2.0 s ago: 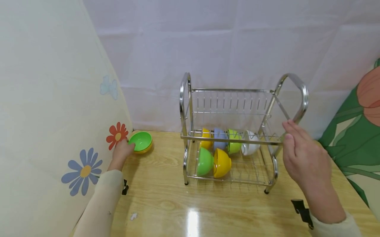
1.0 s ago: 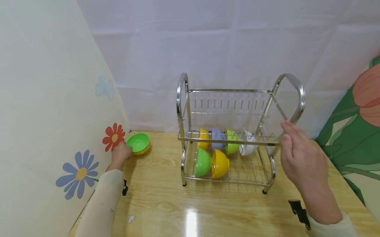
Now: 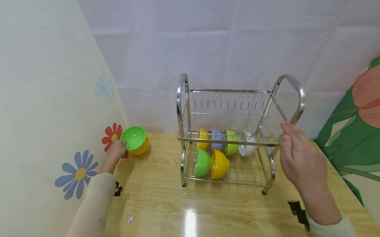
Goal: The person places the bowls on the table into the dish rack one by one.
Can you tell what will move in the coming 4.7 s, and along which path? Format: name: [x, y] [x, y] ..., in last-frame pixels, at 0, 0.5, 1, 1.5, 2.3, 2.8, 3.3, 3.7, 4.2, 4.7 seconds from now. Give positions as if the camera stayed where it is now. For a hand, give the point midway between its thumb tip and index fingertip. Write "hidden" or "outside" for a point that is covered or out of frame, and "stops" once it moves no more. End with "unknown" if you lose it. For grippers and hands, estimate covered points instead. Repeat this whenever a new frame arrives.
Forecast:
green plastic bowl: [134, 138] [137, 142] [144, 148] [155, 156] [172, 170] [181, 175] [189, 180] [195, 182] [201, 180] [210, 179]
left hand: [126, 145] [129, 144] [135, 151] [146, 159] [163, 168] [173, 171] [182, 176] [186, 178] [192, 175] [202, 175]
right hand: [288, 129] [289, 129] [289, 129] [289, 129] [289, 129] [289, 129] [290, 129] [294, 136] [262, 166] [235, 171]

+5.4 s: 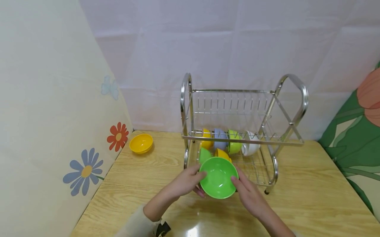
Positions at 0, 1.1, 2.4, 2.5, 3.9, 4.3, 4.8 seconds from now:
green plastic bowl: [218, 178] [235, 174] [248, 165] [246, 165] [236, 165] stops
left hand: [211, 173] [206, 166] [193, 124] stops
right hand: [234, 171] [250, 163] [259, 154] [256, 154] [240, 157] [240, 156] [239, 153]

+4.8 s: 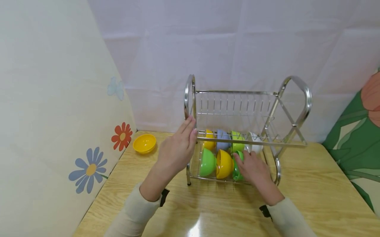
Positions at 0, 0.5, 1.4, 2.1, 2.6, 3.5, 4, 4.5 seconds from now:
left hand: [198, 125] [198, 125] [192, 129] [164, 138] [148, 139] [136, 141] stops
right hand: [241, 154] [249, 151] [284, 152] [297, 132] [294, 128] stops

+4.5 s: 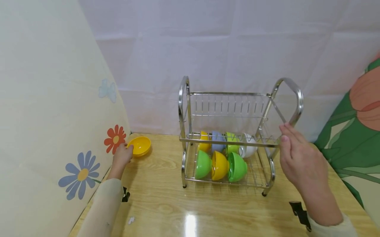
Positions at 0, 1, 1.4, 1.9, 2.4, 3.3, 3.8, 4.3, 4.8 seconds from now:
yellow plastic bowl: [140, 146] [139, 146] [140, 147] [141, 143] [144, 144] [149, 151] [157, 157] [163, 160] [170, 161]
left hand: [128, 146] [130, 153] [131, 153] [134, 148] [137, 146] [142, 151] [149, 155] [156, 157] [162, 157]

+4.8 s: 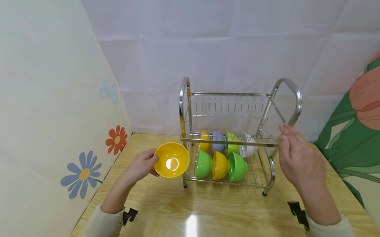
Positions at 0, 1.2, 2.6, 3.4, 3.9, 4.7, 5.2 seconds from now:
yellow plastic bowl: [171, 160] [193, 167] [214, 175] [221, 178] [226, 179] [252, 169] [259, 165]
left hand: [163, 157] [186, 161] [207, 169] [214, 172] [218, 175] [191, 152] [178, 137]
right hand: [287, 131] [289, 133] [233, 169] [235, 170] [241, 170] [266, 160] [270, 158]

